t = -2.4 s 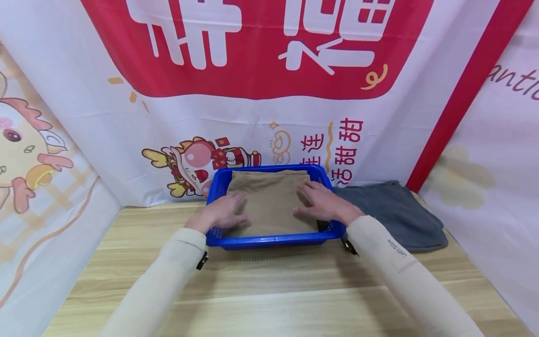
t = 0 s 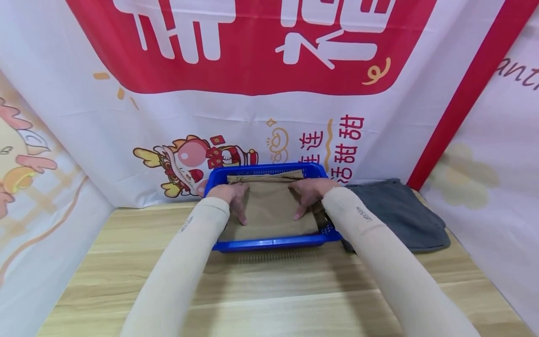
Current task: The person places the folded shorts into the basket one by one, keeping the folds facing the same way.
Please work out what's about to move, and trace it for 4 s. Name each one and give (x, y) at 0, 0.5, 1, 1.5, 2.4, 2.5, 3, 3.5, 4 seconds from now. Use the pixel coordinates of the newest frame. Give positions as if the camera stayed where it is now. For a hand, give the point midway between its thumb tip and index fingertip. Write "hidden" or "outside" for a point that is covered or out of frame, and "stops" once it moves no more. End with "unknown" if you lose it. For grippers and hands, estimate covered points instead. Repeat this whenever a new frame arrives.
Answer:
left hand: (245, 202) (246, 216) (246, 213) (238, 205) (201, 211) (200, 212) (201, 218) (201, 222) (202, 225)
right hand: (287, 200) (295, 211) (294, 209) (302, 202) (337, 216) (340, 218) (353, 226) (369, 225) (391, 215)

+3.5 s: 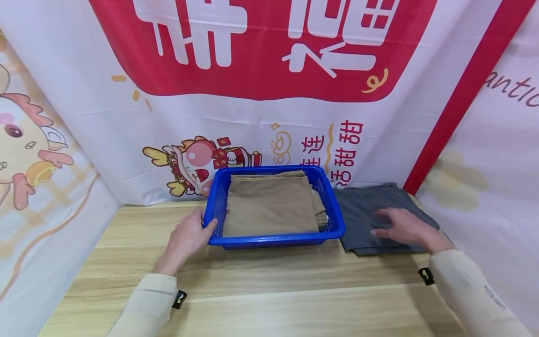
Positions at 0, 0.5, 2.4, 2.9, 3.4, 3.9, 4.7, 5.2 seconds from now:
folded dark gray shorts: (387, 218) (387, 218) (383, 219) (382, 219) (383, 220) (391, 237) (393, 262) (381, 265)
right hand: (367, 224) (387, 216) (404, 222) (401, 216) (400, 218) (408, 228) (398, 237) (389, 240)

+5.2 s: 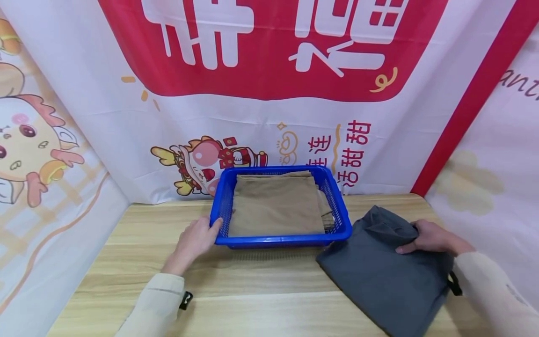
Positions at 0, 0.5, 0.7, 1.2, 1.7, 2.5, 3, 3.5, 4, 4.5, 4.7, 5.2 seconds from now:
folded dark gray shorts: (388, 268) (382, 269) (379, 270) (373, 276) (373, 277) (373, 277) (374, 278) (373, 281) (381, 280) (381, 274) (377, 269) (354, 250)
left hand: (215, 223) (215, 224) (214, 223) (215, 223) (249, 218) (326, 275) (334, 273) (336, 282) (350, 282) (350, 275) (339, 263) (315, 243)
right hand: (397, 242) (391, 241) (389, 239) (391, 247) (391, 247) (392, 247) (379, 250) (371, 253) (382, 256) (398, 250) (399, 244) (383, 221)

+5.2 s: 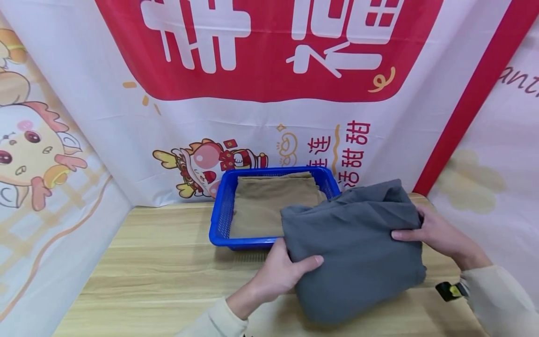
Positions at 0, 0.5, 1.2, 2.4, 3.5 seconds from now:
folded dark gray shorts: (354, 250) (318, 223) (288, 188) (278, 202) (277, 202)
left hand: (314, 243) (276, 207) (245, 170) (243, 189) (255, 193)
right hand: (383, 221) (351, 199) (320, 164) (308, 183) (291, 195)

